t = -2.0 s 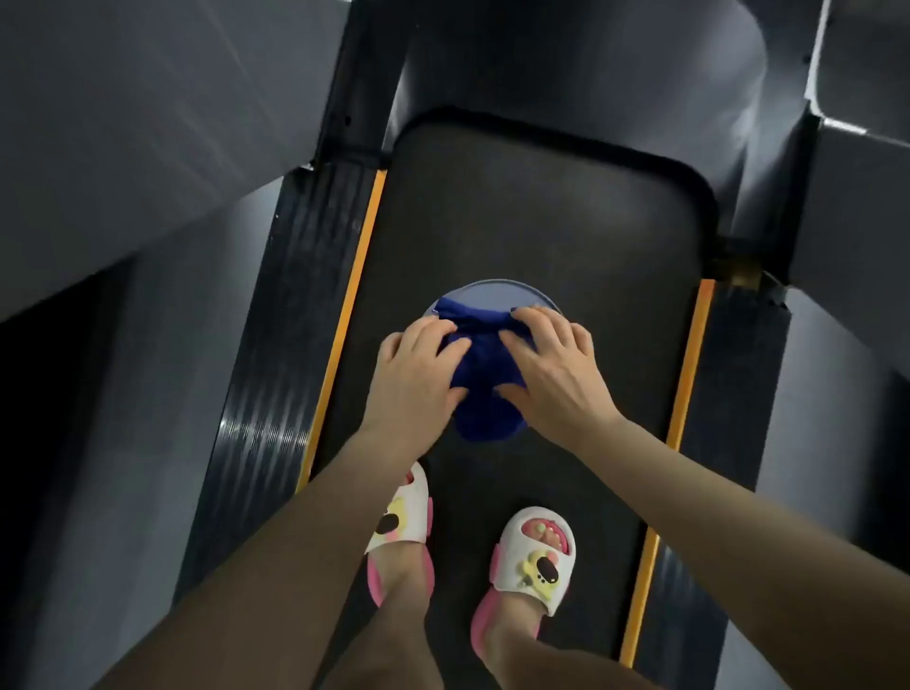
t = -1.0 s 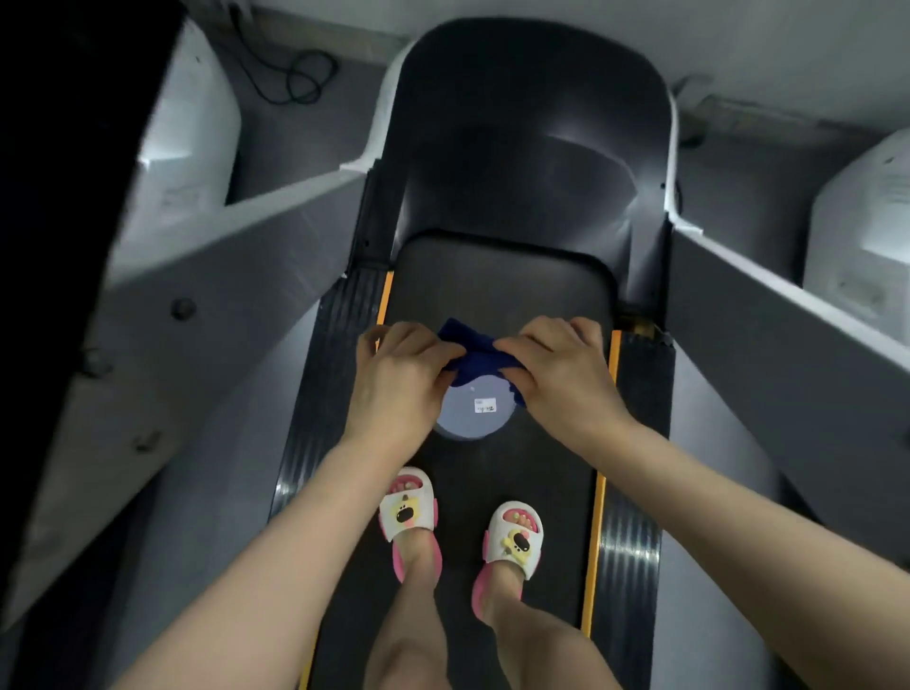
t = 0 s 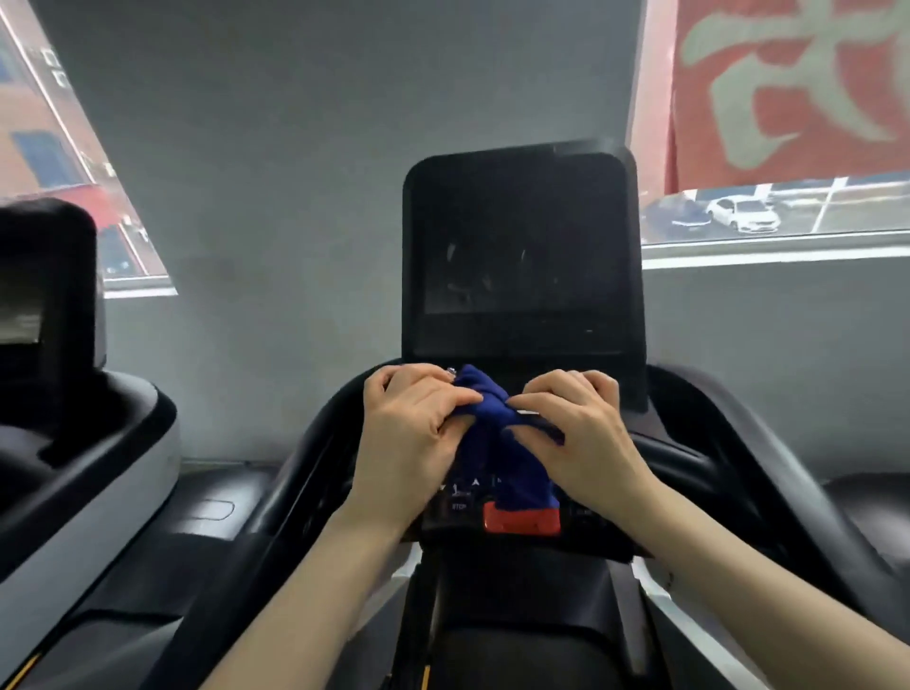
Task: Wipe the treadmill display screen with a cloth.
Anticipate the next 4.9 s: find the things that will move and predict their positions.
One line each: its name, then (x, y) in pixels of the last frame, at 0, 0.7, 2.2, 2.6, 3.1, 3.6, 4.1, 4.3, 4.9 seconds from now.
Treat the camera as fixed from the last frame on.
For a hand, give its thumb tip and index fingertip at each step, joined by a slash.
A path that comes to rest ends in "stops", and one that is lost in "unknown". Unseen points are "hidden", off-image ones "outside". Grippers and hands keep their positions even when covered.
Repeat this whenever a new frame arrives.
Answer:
dark blue cloth: (493, 437) (497, 321) (449, 211) (432, 223) (432, 219) (438, 218) (443, 218) (434, 220) (441, 214)
left hand: (469, 412)/(474, 395) (473, 292)/(465, 279) (410, 246)/(412, 220) (410, 245)/(412, 222) (413, 249)/(413, 223) (411, 238)/(412, 216) stops
right hand: (511, 422)/(511, 405) (506, 279)/(507, 274) (445, 199)/(446, 195) (430, 205)/(430, 204) (433, 208)/(432, 199) (440, 213)/(438, 203) stops

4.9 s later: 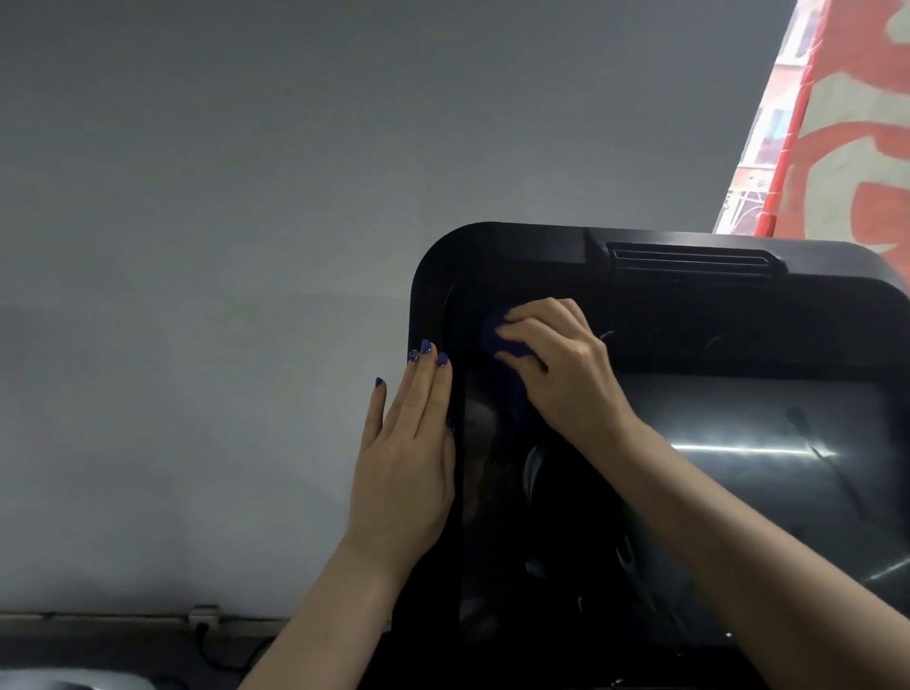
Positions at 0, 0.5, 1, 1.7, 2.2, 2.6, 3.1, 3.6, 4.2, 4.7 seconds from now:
dark blue cloth: (509, 359) (502, 362) (521, 362) (528, 359) (564, 362) (581, 363) (583, 354) (595, 361) (636, 358) (619, 355)
left hand: (436, 422)/(437, 361) (437, 423)/(438, 360) (437, 420)/(436, 361) (455, 413)/(437, 361) (460, 421)/(444, 362) (460, 420)/(447, 364) (462, 418)/(447, 363) (462, 419)/(447, 364) (468, 419)/(457, 363) (469, 419)/(462, 364)
right hand: (506, 342)/(508, 329) (497, 336)/(496, 325) (518, 349)/(519, 339) (530, 349)/(529, 335) (566, 350)/(566, 338) (581, 347)/(583, 337) (582, 340)/(584, 325) (588, 355)/(593, 333) (627, 342)/(631, 328) (617, 338)/(619, 326)

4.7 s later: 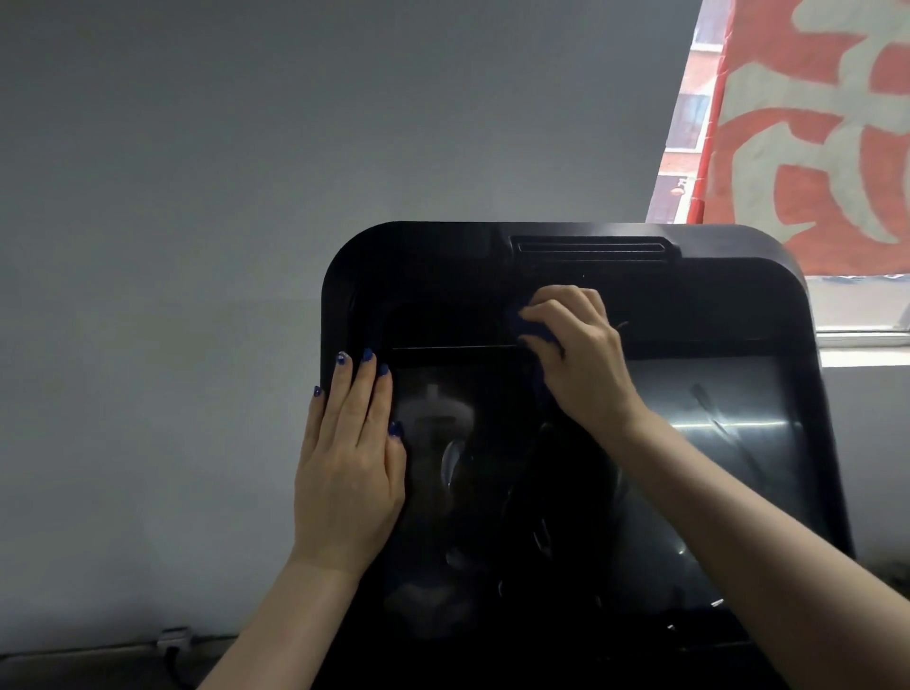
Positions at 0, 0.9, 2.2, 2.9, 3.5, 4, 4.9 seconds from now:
dark blue cloth: (532, 346) (556, 358) (613, 351) (641, 337) (636, 335) (647, 335) (711, 343)
left hand: (383, 420)/(375, 366) (382, 420)/(375, 365) (384, 421)/(374, 366) (391, 421)/(378, 363) (571, 384)/(562, 330) stops
right hand: (529, 329)/(530, 317) (556, 345)/(556, 332) (614, 338)/(614, 325) (639, 325)/(639, 311) (636, 328)/(636, 313) (643, 330)/(644, 316) (710, 338)/(707, 324)

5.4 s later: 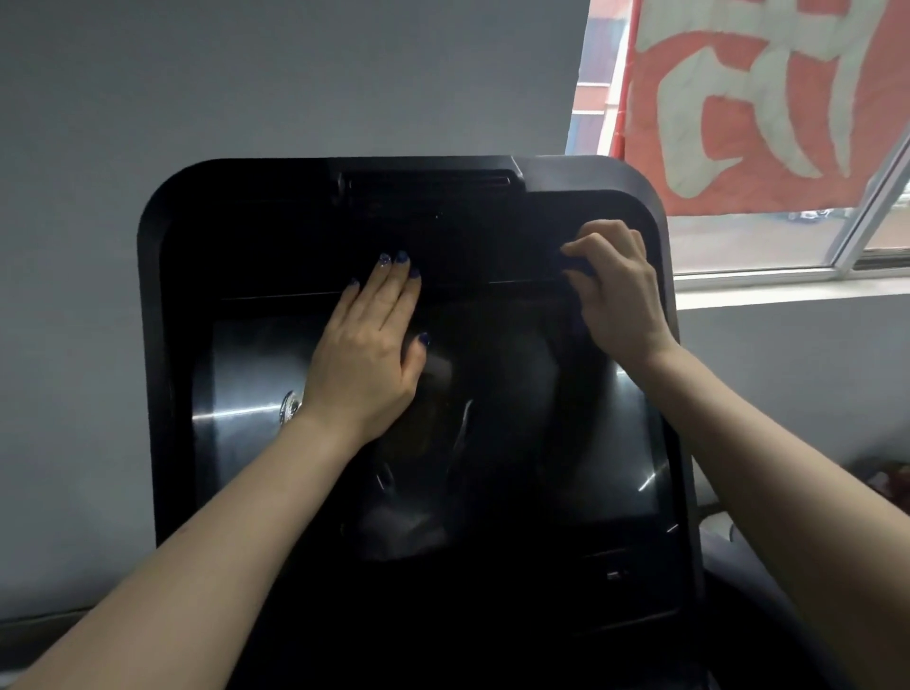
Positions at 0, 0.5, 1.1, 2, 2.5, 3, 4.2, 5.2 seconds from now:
dark blue cloth: (573, 276) (607, 275) (613, 280) (615, 317) (598, 317) (592, 337) (557, 321) (516, 328)
left hand: (418, 329)/(409, 272) (417, 332)/(408, 273) (415, 331)/(409, 273) (306, 354)/(302, 293) (305, 351)/(303, 291) (287, 358)/(290, 296) (264, 368)/(261, 315) (236, 376)/(241, 328)
right hand: (574, 270)/(571, 255) (610, 273)/(605, 259) (619, 277)/(611, 264) (616, 315)/(619, 301) (593, 317)/(595, 305) (588, 328)/(588, 317) (551, 313)/(551, 298) (511, 323)/(511, 304)

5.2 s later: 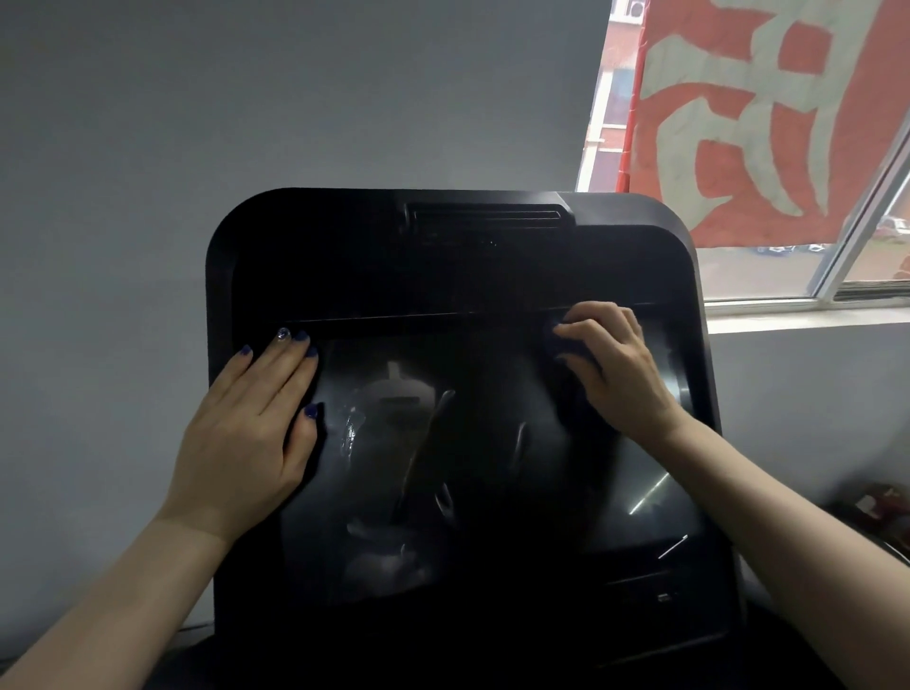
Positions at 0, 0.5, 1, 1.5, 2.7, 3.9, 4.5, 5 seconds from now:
dark blue cloth: (566, 351) (542, 337) (522, 339) (497, 351) (466, 352) (409, 360) (350, 363) (325, 380)
left hand: (306, 396)/(306, 349) (305, 398)/(306, 350) (281, 411)/(287, 357) (279, 414)/(288, 359) (266, 431)/(270, 378) (257, 457)/(263, 401) (251, 471)/(248, 405) (247, 476)/(248, 407)
right hand: (562, 347)/(560, 329) (539, 328)/(539, 312) (516, 332)/(522, 315) (496, 345)/(496, 328) (462, 342)/(462, 326) (403, 356)/(398, 337) (345, 361)/(337, 343) (320, 378)/(308, 359)

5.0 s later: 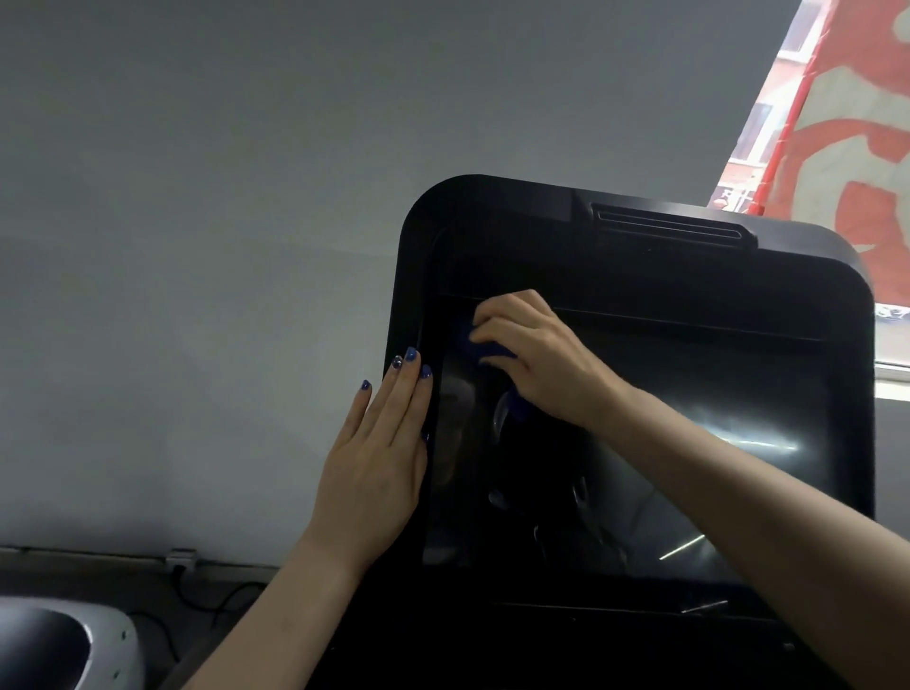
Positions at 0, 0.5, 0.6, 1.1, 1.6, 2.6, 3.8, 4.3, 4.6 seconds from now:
dark blue cloth: (488, 356) (462, 350) (455, 360) (464, 389) (505, 397) (517, 384) (582, 432) (609, 403) (633, 430)
right hand: (484, 353)/(476, 334) (459, 347)/(456, 328) (448, 360)/(444, 342) (465, 388)/(456, 373) (498, 384)/(489, 372) (516, 374)/(518, 351) (580, 415)/(572, 397) (617, 403)/(614, 387) (646, 425)/(631, 409)

